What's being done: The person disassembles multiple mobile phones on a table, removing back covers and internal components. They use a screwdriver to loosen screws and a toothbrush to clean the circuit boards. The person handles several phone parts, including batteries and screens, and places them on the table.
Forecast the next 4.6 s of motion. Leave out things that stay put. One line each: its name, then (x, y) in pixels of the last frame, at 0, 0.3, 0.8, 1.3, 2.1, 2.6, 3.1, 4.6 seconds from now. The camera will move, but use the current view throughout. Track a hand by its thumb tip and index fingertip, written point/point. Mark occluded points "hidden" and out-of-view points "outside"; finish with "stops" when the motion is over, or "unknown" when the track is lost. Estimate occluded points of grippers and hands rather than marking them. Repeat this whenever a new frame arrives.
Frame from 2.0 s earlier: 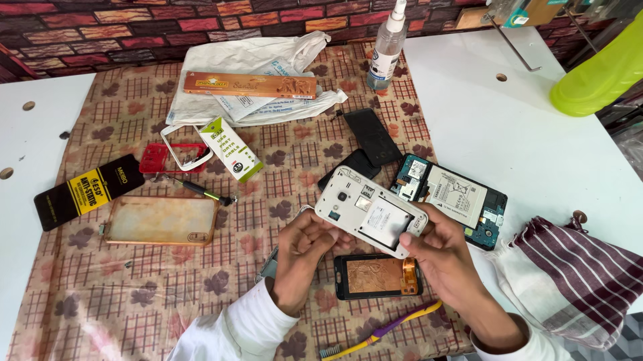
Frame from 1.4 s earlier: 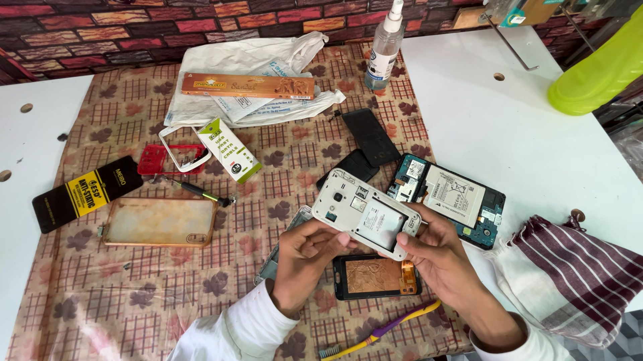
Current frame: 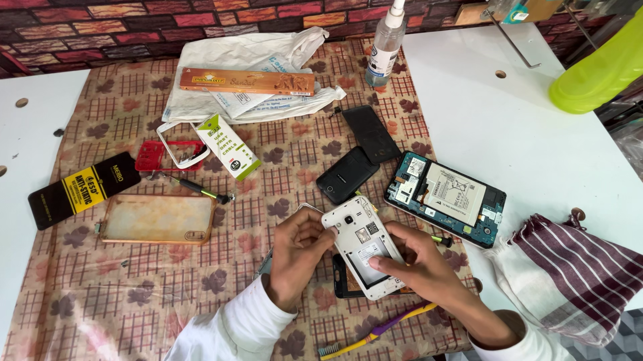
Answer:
white phone mid-frame: (364, 247) (364, 249) (365, 255) (363, 239) (364, 233) (357, 230) (335, 221) (351, 228)
phone body with blue circuit board: (369, 257) (370, 258) (370, 263) (360, 257) (377, 237) (379, 233) (401, 234) (369, 263)
left hand: (334, 233)/(331, 226) (336, 237)/(330, 233) (333, 237)/(329, 223) (324, 229)/(331, 217) (321, 218)/(324, 205) (317, 210)/(322, 201) (298, 197)/(310, 190) (314, 203)/(312, 195)
right hand: (372, 263)/(367, 237) (368, 257)/(369, 239) (383, 241)/(374, 244) (380, 259)/(377, 225) (395, 240)/(399, 193) (400, 235)/(399, 189) (410, 225)/(400, 209) (388, 250)/(371, 232)

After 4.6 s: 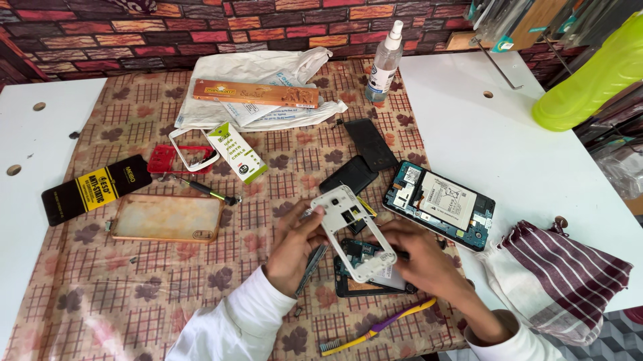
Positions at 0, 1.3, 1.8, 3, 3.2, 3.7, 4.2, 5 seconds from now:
white phone mid-frame: (353, 233) (376, 257) (372, 263) (371, 275) (373, 274) (374, 269) (386, 244) (369, 252)
phone body with blue circuit board: (370, 267) hidden hidden hidden hidden (375, 281) stops
silver phone chassis: (312, 261) (312, 261) (312, 261) (314, 244) (316, 244) (299, 267) stops
left hand: (318, 208)/(315, 201) (355, 253)/(344, 220) (340, 222)/(333, 201) (330, 275)/(327, 207) (331, 281)/(333, 209) (345, 289)/(361, 249) (346, 248)/(352, 236) (341, 244)/(350, 231)
right hand: (388, 256)/(371, 238) (381, 289)/(372, 261) (377, 300)/(363, 268) (378, 303)/(354, 261) (383, 305)/(359, 263) (380, 287)/(365, 254) (396, 251)/(381, 232) (439, 266)/(444, 263)

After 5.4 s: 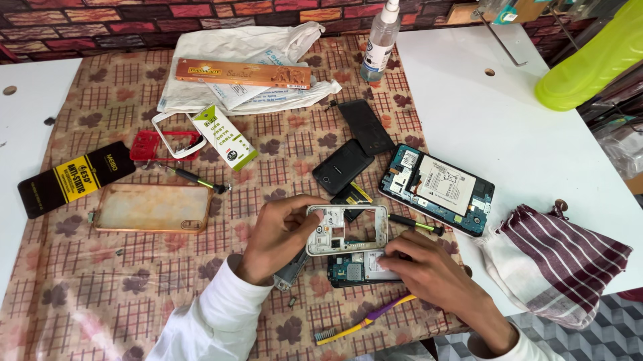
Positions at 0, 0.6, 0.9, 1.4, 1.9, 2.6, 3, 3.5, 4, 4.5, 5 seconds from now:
white phone mid-frame: (347, 230) (349, 231) (328, 204) (327, 205) (331, 209) (378, 260) (375, 265) (369, 266) (347, 265) (303, 257) (292, 242)
phone body with blue circuit board: (366, 267) (370, 263) (370, 263) (361, 264) (363, 263) (383, 263) (380, 266) (377, 267) (356, 265) (314, 255) (300, 236)
silver phone chassis: (289, 266) (289, 266) (289, 266) (289, 266) (289, 266) (289, 266) (289, 266) (307, 231) (290, 221) (264, 213) (249, 212)
left hand: (322, 217)/(329, 207) (322, 218)/(330, 209) (292, 192)/(299, 180) (290, 192)/(300, 184) (295, 197)/(305, 189) (355, 244)/(364, 235) (353, 250)/(352, 232) (312, 264)/(311, 189) (293, 248)/(287, 177) (279, 217)/(264, 161) (281, 197)/(268, 160)
right hand: (399, 271)/(384, 265) (401, 263)/(407, 254) (390, 274)/(394, 244) (378, 288)/(350, 241) (376, 288)/(350, 232) (398, 296)/(390, 229) (393, 296)/(375, 248) (393, 293)/(367, 247) (377, 290)/(352, 248) (338, 278)/(309, 240) (326, 255)/(292, 222)

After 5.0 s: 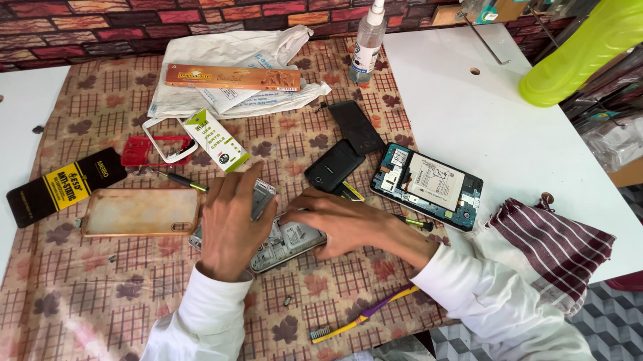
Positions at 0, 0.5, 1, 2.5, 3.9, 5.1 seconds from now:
white phone mid-frame: (286, 244) (285, 233) (286, 223) stops
phone body with blue circuit board: (294, 238) (291, 229) (294, 220) stops
silver phone chassis: (241, 214) (226, 214) (226, 216) (229, 210) stops
small black phone: (335, 165) (335, 165) (331, 170) (382, 256) (370, 256) (379, 256)
small black battery cover: (341, 159) (341, 159) (337, 166) (380, 255) (366, 256) (376, 257)
left hand: (274, 199)/(260, 163) (275, 201)/(263, 166) (272, 193)/(256, 164) (354, 294)/(361, 219) (356, 285)/(355, 237) (375, 281)/(380, 241)
right hand: (320, 255)/(286, 224) (314, 245)/(281, 211) (358, 185)/(320, 163) (385, 281)/(372, 231) (396, 281)/(387, 246) (395, 282)/(387, 244)

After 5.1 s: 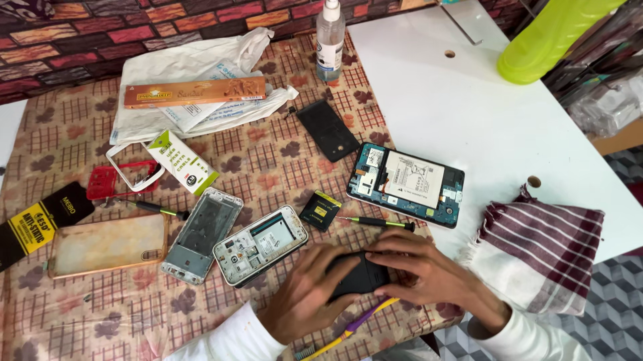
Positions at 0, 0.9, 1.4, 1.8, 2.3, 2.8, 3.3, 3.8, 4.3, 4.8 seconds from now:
small black phone: (355, 275) (344, 243) (336, 260) (337, 266) (319, 254) (309, 252) (277, 238) (288, 253) (319, 275) (325, 267)
small black battery cover: (352, 276) (350, 252) (343, 270) (347, 274) (334, 263) (344, 265) (392, 256) (358, 188) (314, 176) (318, 178)
left hand: (354, 300)/(355, 258) (330, 229)/(331, 219) (299, 224)/(339, 230) (301, 226)/(335, 237) (287, 220)/(308, 226) (282, 219)/(303, 227) (235, 207)/(253, 209) (257, 218)/(266, 222) (297, 245)/(308, 239) (296, 236)/(306, 234)
right hand: (377, 297)/(366, 258) (348, 242)/(351, 205) (347, 255)/(343, 239) (342, 265)/(345, 252) (331, 297)/(332, 237) (347, 293)/(335, 254) (398, 270)/(388, 242) (358, 191)/(347, 169) (328, 197)/(315, 153) (340, 308)/(344, 277)

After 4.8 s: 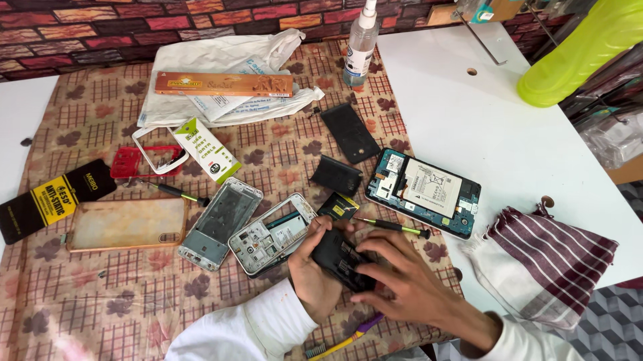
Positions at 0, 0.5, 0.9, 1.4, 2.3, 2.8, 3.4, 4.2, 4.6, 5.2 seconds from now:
small black phone: (344, 261) (360, 249) (363, 246) (363, 249) (367, 251) (367, 251) (373, 252) (378, 244) stops
left hand: (318, 228)/(327, 227) (364, 248)/(349, 201) (374, 257)/(359, 211) (371, 275)/(366, 225) (367, 274)/(372, 227) (361, 267)/(364, 228) (368, 253)/(376, 230) (393, 267)/(376, 210) (388, 268)/(384, 215) (377, 267)/(382, 210)
right hand: (355, 301)/(361, 272) (381, 279)/(381, 268) (385, 273)/(388, 264) (382, 277)/(388, 273) (386, 278)/(390, 274) (376, 287)/(385, 252) (405, 256)/(410, 224) (388, 268)/(388, 253) (383, 271)/(385, 240) (378, 271)/(377, 233)

